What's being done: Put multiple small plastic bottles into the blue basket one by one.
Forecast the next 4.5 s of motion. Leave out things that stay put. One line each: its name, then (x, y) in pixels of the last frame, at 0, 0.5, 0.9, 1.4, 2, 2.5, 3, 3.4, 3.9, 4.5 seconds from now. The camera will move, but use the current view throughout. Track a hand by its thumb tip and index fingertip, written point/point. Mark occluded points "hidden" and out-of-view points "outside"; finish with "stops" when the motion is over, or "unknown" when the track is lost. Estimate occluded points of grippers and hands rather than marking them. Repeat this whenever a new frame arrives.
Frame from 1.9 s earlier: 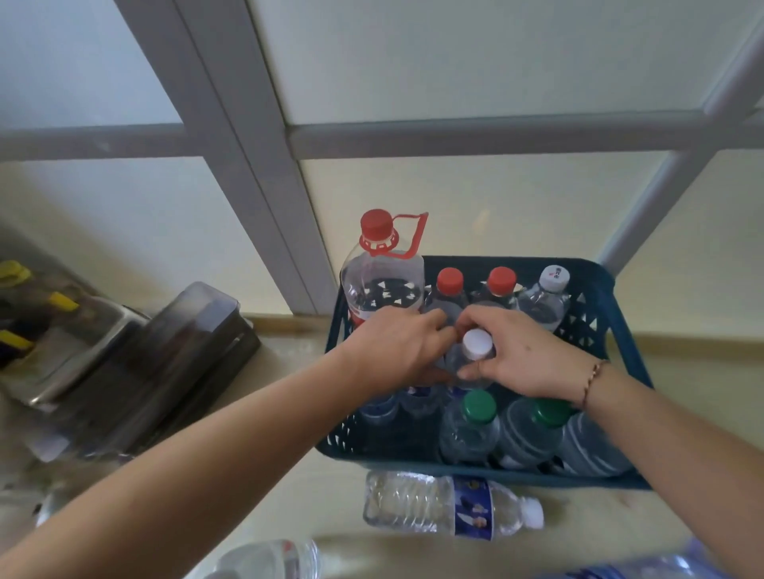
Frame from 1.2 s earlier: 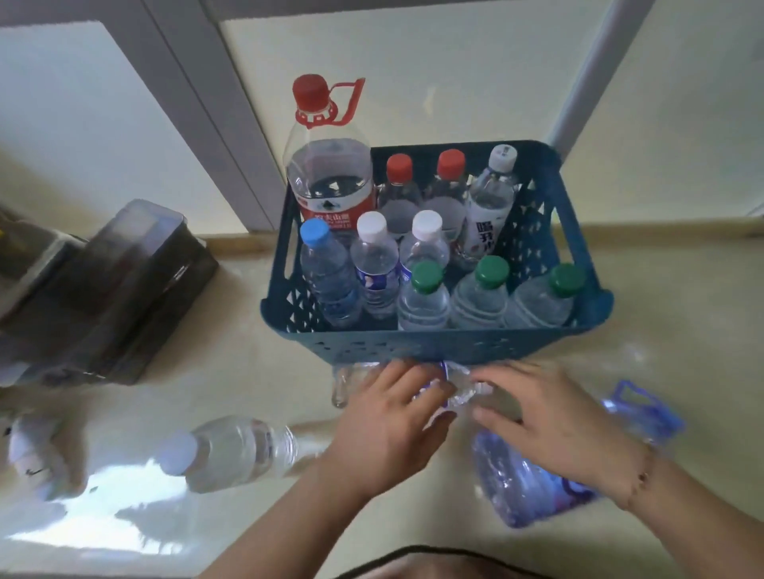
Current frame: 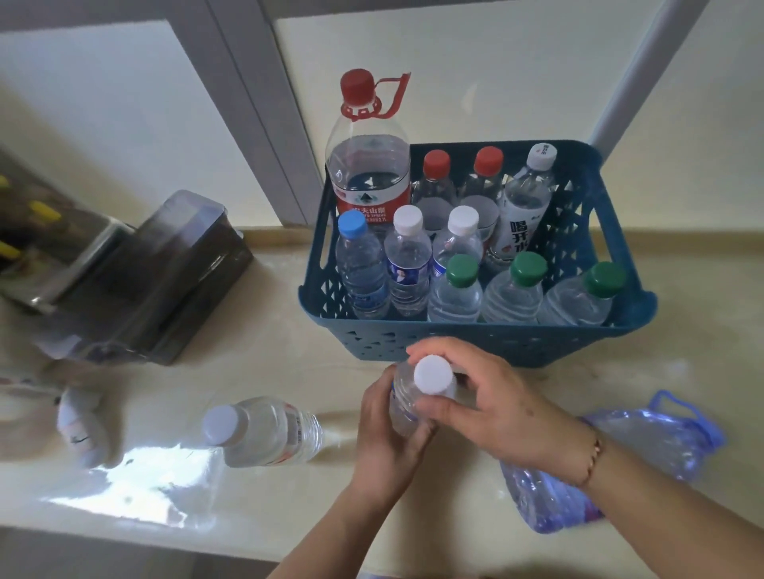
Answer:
small white-capped bottle with blue label: (415, 396) (572, 259) (607, 82) (509, 238) (507, 251) stops
clear white-capped bottle with red-trimmed label: (265, 432) (265, 432) (265, 432) (265, 432) (265, 432) (275, 434) (290, 281) (382, 245) (373, 303) (374, 301)
large bluish bottle with blue cap and handle: (603, 466) (603, 466) (603, 466) (603, 466) (603, 466) (603, 466) (603, 466) (603, 466) (603, 466) (595, 482)
left hand: (438, 405)/(407, 359) (573, 349)/(507, 246) (602, 144)/(551, 3) (511, 237)/(509, 204) (313, 222)/(302, 179) (290, 463)/(246, 411) (294, 335)/(235, 223) (402, 273)/(382, 180) (378, 307)/(369, 283) (608, 431)/(632, 395)
right hand: (416, 403)/(410, 360) outside/(675, 69) outside (506, 215)/(517, 195) (459, 196)/(459, 155) (227, 455)/(197, 401) (177, 205)/(160, 132) (345, 196)/(337, 145) (372, 296)/(355, 262) (691, 289)/(693, 275)

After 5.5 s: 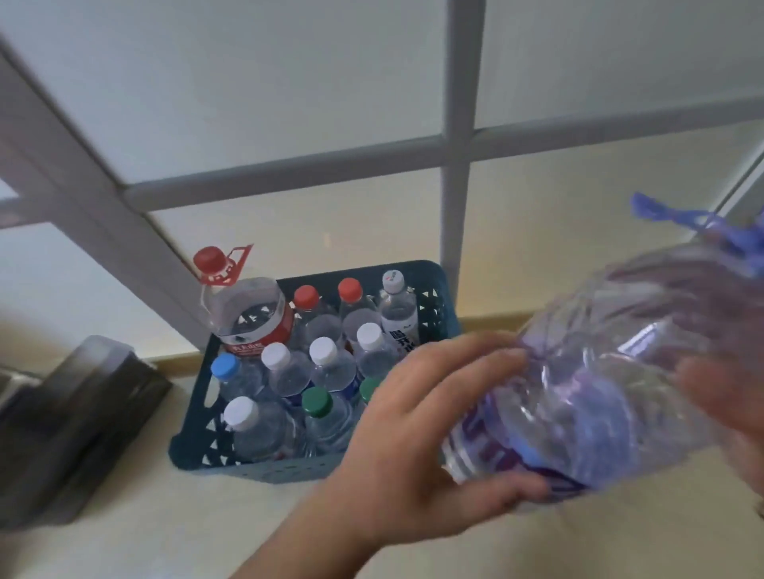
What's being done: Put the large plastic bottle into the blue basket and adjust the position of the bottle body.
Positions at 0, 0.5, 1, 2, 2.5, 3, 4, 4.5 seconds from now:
small white-capped bottle with blue label: (335, 372) (335, 372) (335, 372) (335, 372) (335, 372) (335, 372) (335, 366) (342, 356)
large bluish bottle with blue cap and handle: (609, 388) (462, 259) (432, 293) hidden hidden (623, 401) stops
left hand: (553, 455)/(506, 339) (378, 341)/(384, 318) (350, 353)/(385, 299) unknown

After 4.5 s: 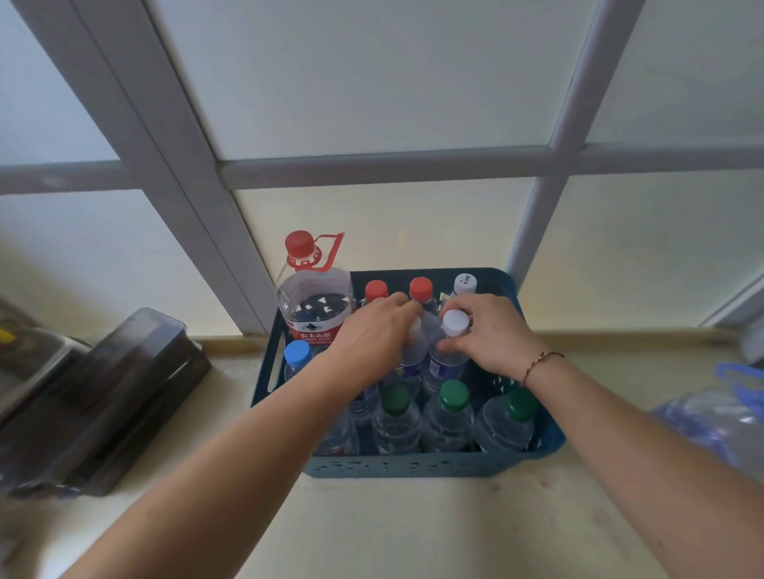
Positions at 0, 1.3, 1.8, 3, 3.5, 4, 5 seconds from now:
small white-capped bottle with blue label: (411, 355) (398, 344) stops
small green-capped bottle: (396, 424) hidden hidden (375, 424) (347, 425) stops
small green-capped bottle: (448, 420) (448, 420) (448, 420) (444, 415) (390, 406) (390, 391) (390, 391)
small green-capped bottle: (506, 424) (502, 422) (488, 360) (493, 351) stops
left hand: (396, 335)/(415, 315) (453, 433)/(455, 399) (452, 432)/(460, 397) (373, 422)/(365, 401) (327, 426)/(336, 404) (498, 446)/(488, 409) unknown
right hand: (436, 346)/(442, 325) (501, 429)/(490, 390) (484, 341)/(489, 321) (424, 404)/(431, 371) (362, 394)/(375, 362) (554, 320)/(552, 285) unknown

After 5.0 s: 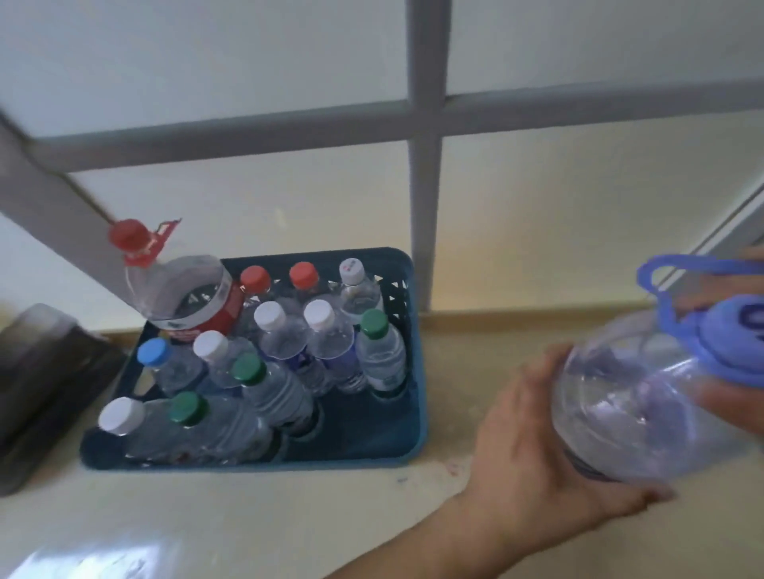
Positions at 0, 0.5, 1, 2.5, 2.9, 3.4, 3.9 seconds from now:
clear white-capped bottle with red-trimmed label: (153, 430) (153, 430) (153, 430) (153, 430) (153, 430) (132, 436) (110, 440)
large bluish bottle with blue cap and handle: hidden hidden (306, 411) (322, 410) (302, 413) (293, 417) (291, 420)
small green-capped bottle: (381, 355) (381, 355) (381, 355) (372, 331) (344, 331) stops

